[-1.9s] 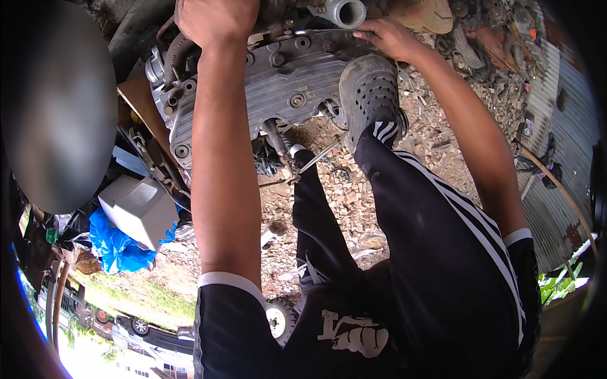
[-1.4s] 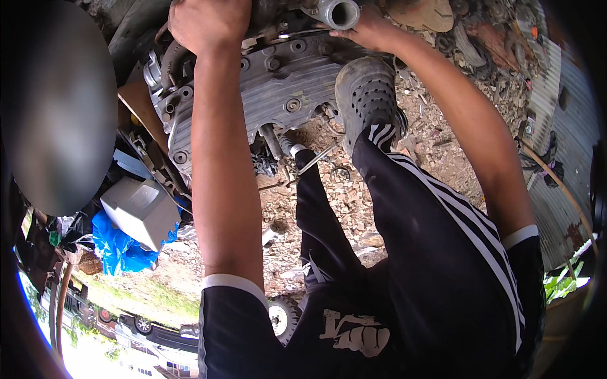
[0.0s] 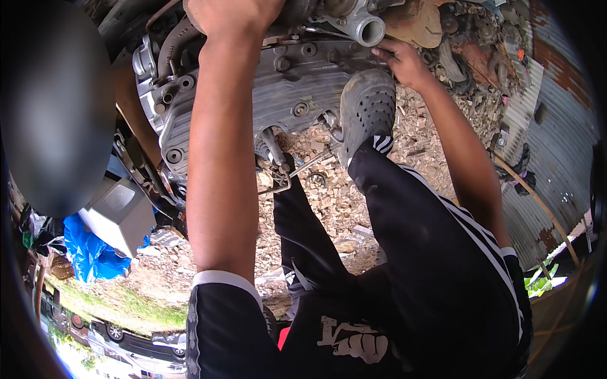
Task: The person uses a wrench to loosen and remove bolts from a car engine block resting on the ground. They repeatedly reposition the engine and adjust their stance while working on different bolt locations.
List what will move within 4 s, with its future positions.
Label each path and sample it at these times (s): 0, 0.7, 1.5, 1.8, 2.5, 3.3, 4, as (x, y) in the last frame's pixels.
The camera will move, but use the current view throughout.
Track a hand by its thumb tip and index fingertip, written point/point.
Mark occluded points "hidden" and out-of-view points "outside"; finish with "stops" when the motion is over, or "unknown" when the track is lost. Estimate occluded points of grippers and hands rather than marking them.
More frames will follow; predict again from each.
silver open-end wrench: (340, 36) (337, 39) (349, 68) (350, 48) (333, 43) (391, 76) (459, 49)
right hand: (373, 51)/(371, 42) (362, 50)/(363, 40) (391, 74)/(376, 60) (378, 57)/(373, 47) (358, 42)/(350, 35) (401, 87)/(413, 88) (465, 72)/(446, 65)

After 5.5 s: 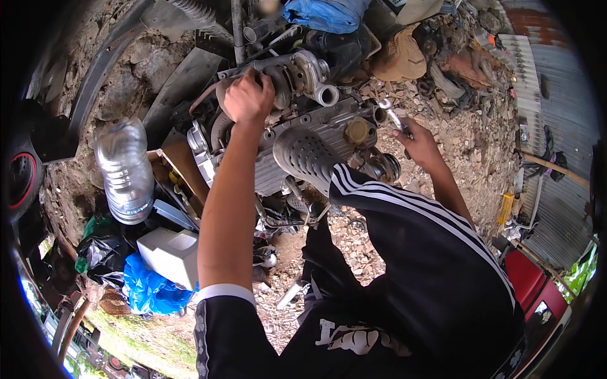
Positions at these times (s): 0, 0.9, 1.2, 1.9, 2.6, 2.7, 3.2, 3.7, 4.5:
silver open-end wrench: (396, 120) (310, 114) (317, 114) (322, 109) (323, 109) (321, 113) (325, 113) (309, 108) (311, 121)
left hand: (262, 73)/(253, 74) (283, 72)/(262, 73) (285, 70)/(264, 69) (286, 71)/(263, 68) (284, 69)/(259, 73) stops
right hand: (398, 128)/(400, 121) (336, 113)/(327, 107) (336, 116)/(324, 109) (355, 115)/(342, 108) (340, 109)/(339, 104) (337, 119)/(338, 117) (350, 117)/(339, 112) (347, 107)/(332, 100) (326, 132)/(321, 127)

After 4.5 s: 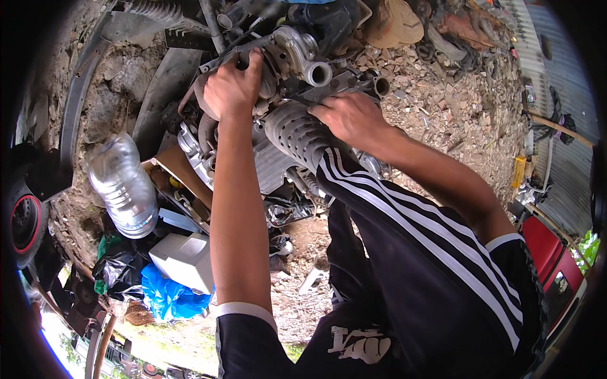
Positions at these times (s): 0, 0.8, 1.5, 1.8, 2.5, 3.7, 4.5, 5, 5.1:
silver open-end wrench: (305, 101) (328, 88) (308, 93) (345, 89) (370, 60) (305, 91) (338, 79) (301, 96) (306, 99)
left hand: (261, 48)/(235, 55) (258, 49)/(236, 56) (256, 48)/(234, 55) (257, 48)/(234, 55) (256, 50)/(231, 59) (261, 53)/(235, 61) (259, 50)/(237, 58) (255, 57)/(235, 67) (257, 51)/(238, 64)
right hand: (324, 112)/(317, 107) (355, 89)/(349, 83) (330, 98)/(334, 95) (366, 97)/(369, 91) (390, 85)/(387, 75) (345, 77)/(346, 74) (345, 84)/(346, 78) (334, 90)/(334, 87) (337, 105)/(333, 101)

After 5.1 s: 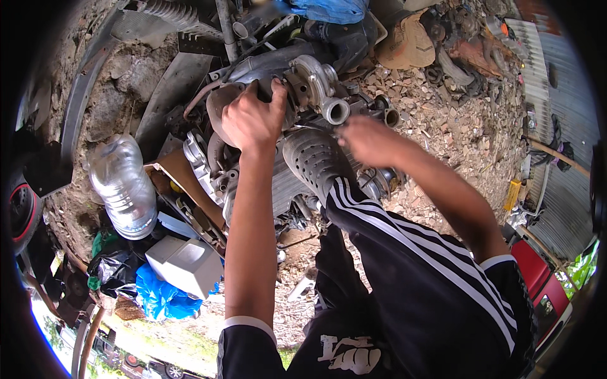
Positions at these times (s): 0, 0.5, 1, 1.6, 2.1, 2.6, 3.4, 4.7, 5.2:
silver open-end wrench: (318, 129) (356, 124) (317, 122) (329, 129) (328, 119) (324, 118) (332, 127) (331, 112) (334, 115)
left hand: (276, 80)/(254, 88) (276, 83)/(254, 88) (273, 85)/(252, 90) (276, 90)/(256, 86) (257, 169)/(243, 158) (262, 170)/(245, 159) (266, 167)/(248, 156) stops
right hand: (348, 139)/(343, 134) (375, 131)/(371, 120) (349, 118)/(346, 111) (358, 146)/(349, 133) (362, 122)/(355, 114) (353, 108)/(350, 104) (355, 145)/(347, 134) (343, 109)/(341, 98) (343, 86)/(335, 82)

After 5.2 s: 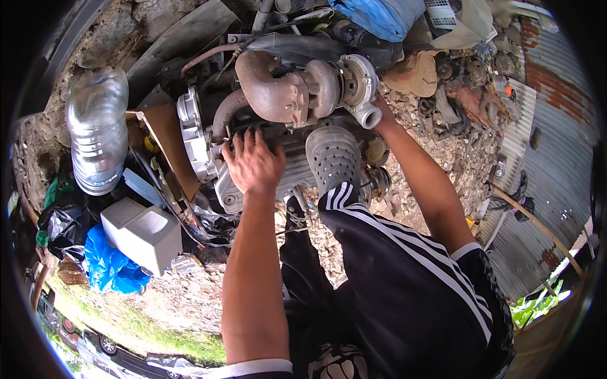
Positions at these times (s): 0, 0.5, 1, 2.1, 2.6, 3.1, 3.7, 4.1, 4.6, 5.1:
silver open-end wrench: (346, 117) (347, 120) (345, 128) (345, 114) (345, 108) (347, 109) (348, 125) (336, 125) (352, 109) (353, 112)
left hand: (274, 146)/(255, 129) (276, 146)/(255, 129) (280, 143)/(256, 128) (283, 137)/(256, 127) (283, 137)/(255, 127) (284, 136)/(256, 127) (285, 136)/(257, 125) (278, 137)/(254, 127) stops
right hand: (363, 93)/(355, 86) (368, 133)/(365, 125) (369, 146)/(365, 134) (370, 114)/(365, 104) (370, 117)/(367, 107) (375, 118)/(365, 106) (365, 144)/(369, 135) (361, 143)/(361, 141) (383, 128)/(376, 119) (374, 117)/(368, 103)

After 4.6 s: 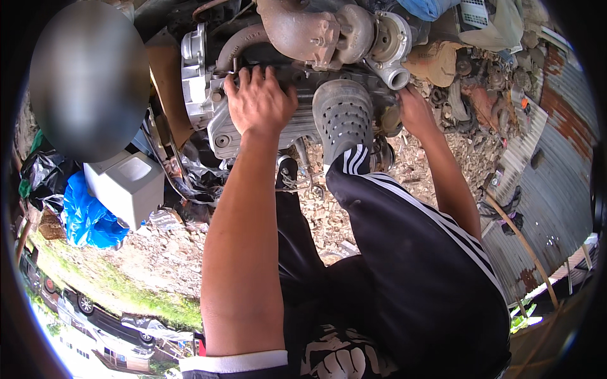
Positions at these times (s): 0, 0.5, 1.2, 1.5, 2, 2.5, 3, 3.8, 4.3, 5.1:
silver open-end wrench: (372, 74) (371, 78) (371, 81) (367, 85) (383, 85) (365, 77) (364, 77) (359, 86) (364, 92) (376, 90)
right hand: (401, 100)/(396, 89) (393, 87)/(388, 72) (383, 100)/(385, 88) (384, 107)/(388, 97) (392, 98)/(402, 102) (388, 85)/(384, 77) (380, 76)/(377, 68) (378, 108)/(370, 89) (377, 101)/(391, 115) (397, 104)/(400, 100)

